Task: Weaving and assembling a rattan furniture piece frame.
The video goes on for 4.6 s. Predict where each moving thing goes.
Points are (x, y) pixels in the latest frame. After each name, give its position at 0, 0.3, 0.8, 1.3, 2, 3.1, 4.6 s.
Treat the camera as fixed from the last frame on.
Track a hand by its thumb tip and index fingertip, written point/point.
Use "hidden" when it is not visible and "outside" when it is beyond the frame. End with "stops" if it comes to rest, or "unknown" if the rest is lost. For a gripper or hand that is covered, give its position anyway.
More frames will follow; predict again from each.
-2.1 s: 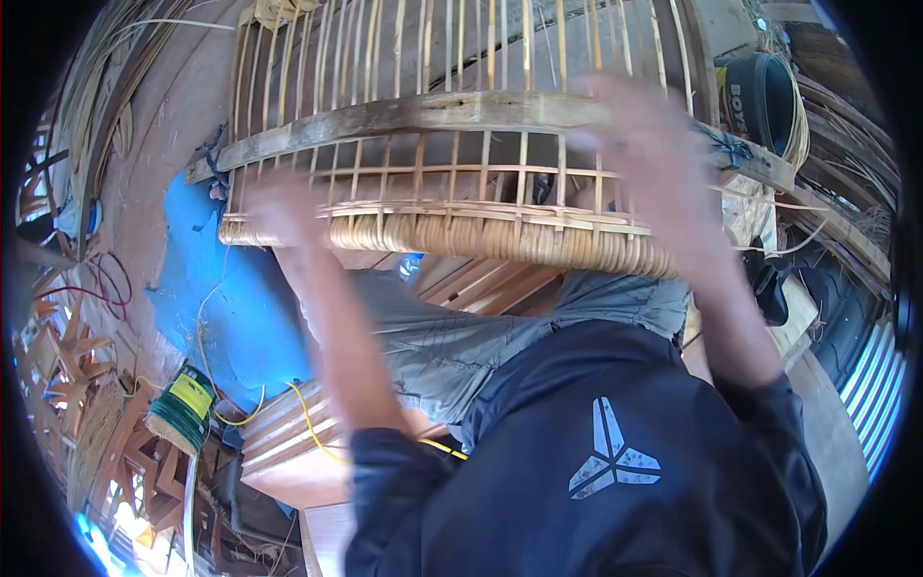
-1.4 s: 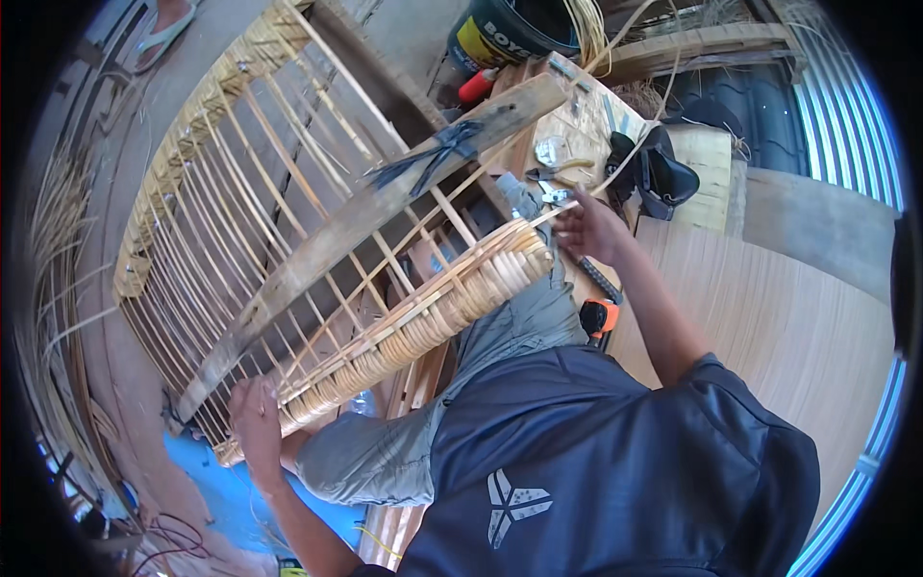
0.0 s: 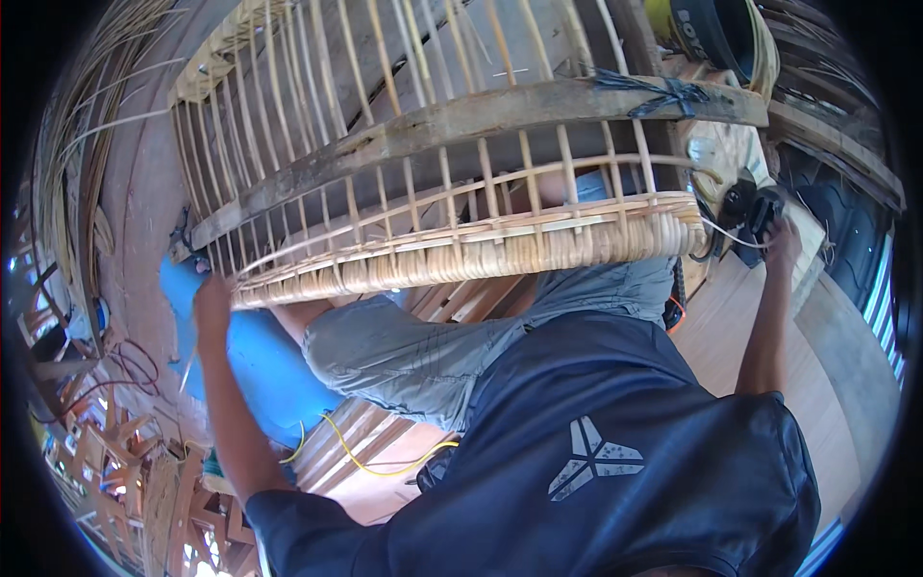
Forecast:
thin rattan weaving strips: (447, 199) (467, 214) (522, 197) (483, 207) (490, 203) (482, 237) (490, 232)
left hand: (219, 304)/(211, 310) (220, 290)/(206, 283) (309, 267)/(302, 268) (194, 335)/(185, 347) (264, 271)/(259, 275) (239, 276)/(234, 284) (257, 269)/(252, 280)
right hand: (771, 204)/(768, 199) (763, 176)/(759, 169) (756, 170)/(750, 161) (697, 187)/(700, 170) (661, 207)/(645, 206) (651, 240)/(669, 202) (661, 209)/(668, 193)

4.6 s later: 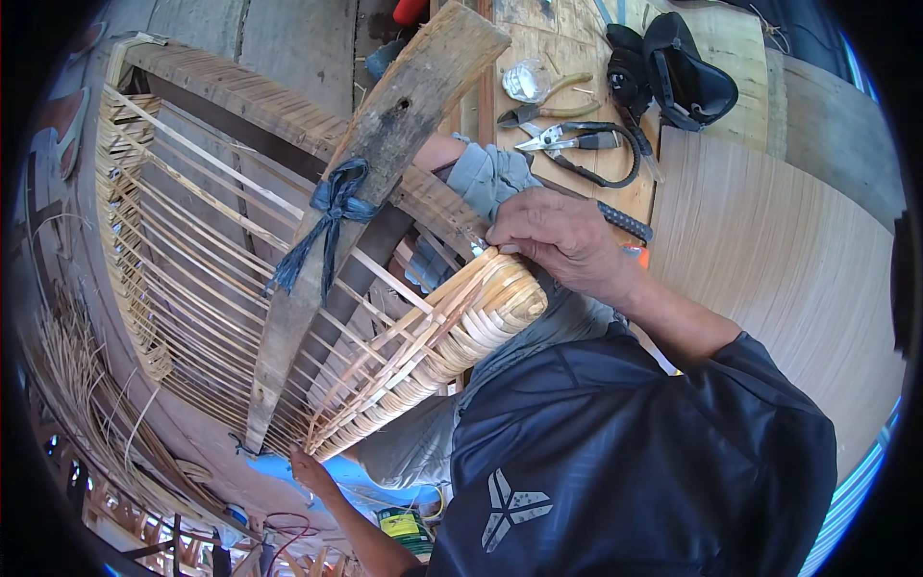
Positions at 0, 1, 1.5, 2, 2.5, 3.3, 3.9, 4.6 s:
thin rattan weaving strips: (397, 339) (382, 335) (359, 352) (356, 361) (360, 366) (383, 357) (407, 333) (386, 318)
hammer with dark grip: (609, 213) (584, 201) (595, 211) (591, 244) (582, 236) (567, 249) (599, 174) hidden
left hand: (293, 446)/(298, 447) (285, 440)/(291, 444) (284, 442)/(288, 447) (284, 444)/(289, 448) (284, 444)/(289, 447) (287, 443)/(292, 446) (291, 436)/(298, 442) (291, 426)/(297, 428)
right hand: (500, 255)/(491, 239) (587, 199)/(586, 179) (606, 228)/(607, 225) (599, 241)/(611, 284) (592, 243)/(606, 276) (591, 257)/(604, 251) (610, 203)/(617, 192) (473, 360)/(397, 327)

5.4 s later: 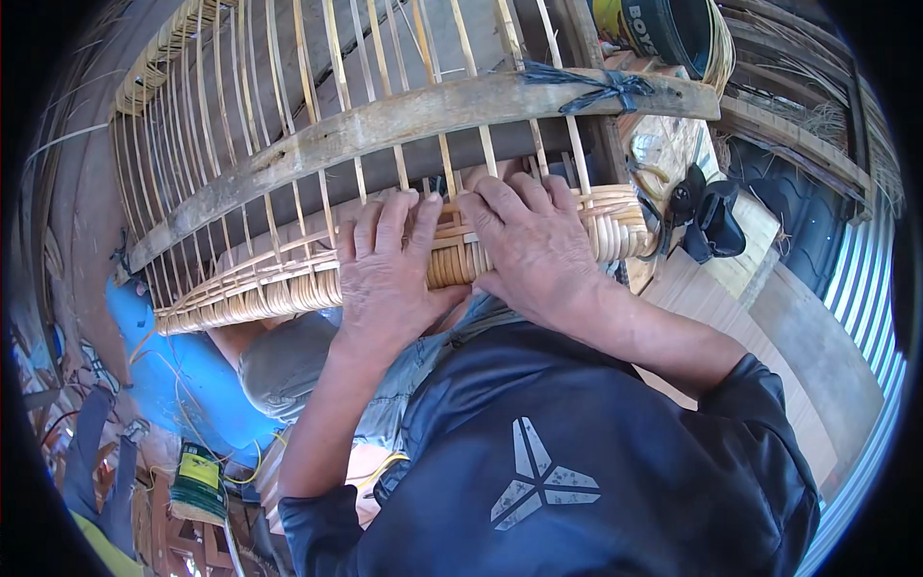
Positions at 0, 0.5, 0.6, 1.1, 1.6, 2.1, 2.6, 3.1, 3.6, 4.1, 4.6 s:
woven rattan furniture frame: (361, 130) (361, 130) (361, 130) (361, 130) (361, 130) (361, 130) (336, 117) (320, 108) (306, 116) (282, 139) (289, 144)
thin rattan weaving strips: (332, 245) (427, 239) (331, 215) stops
left hand: (455, 286)/(433, 210) (483, 297)/(459, 228) (534, 293)/(525, 218) (567, 278)/(577, 194) (555, 272)/(577, 184) (568, 277)/(567, 191) (231, 340)/(240, 334) (203, 302)/(222, 285) (192, 304)/(200, 280) (201, 352)/(212, 336) (252, 348)/(262, 332)
right hand: (488, 272)/(470, 198) (534, 304)/(540, 231) (589, 271)/(621, 194) (595, 273)/(614, 196) (624, 255)/(612, 200) (593, 268)/(608, 211) (605, 239)/(600, 199) (635, 216)/(628, 192) (631, 210)/(629, 189) (624, 98)/(613, 97) (583, 24)/(593, 30)

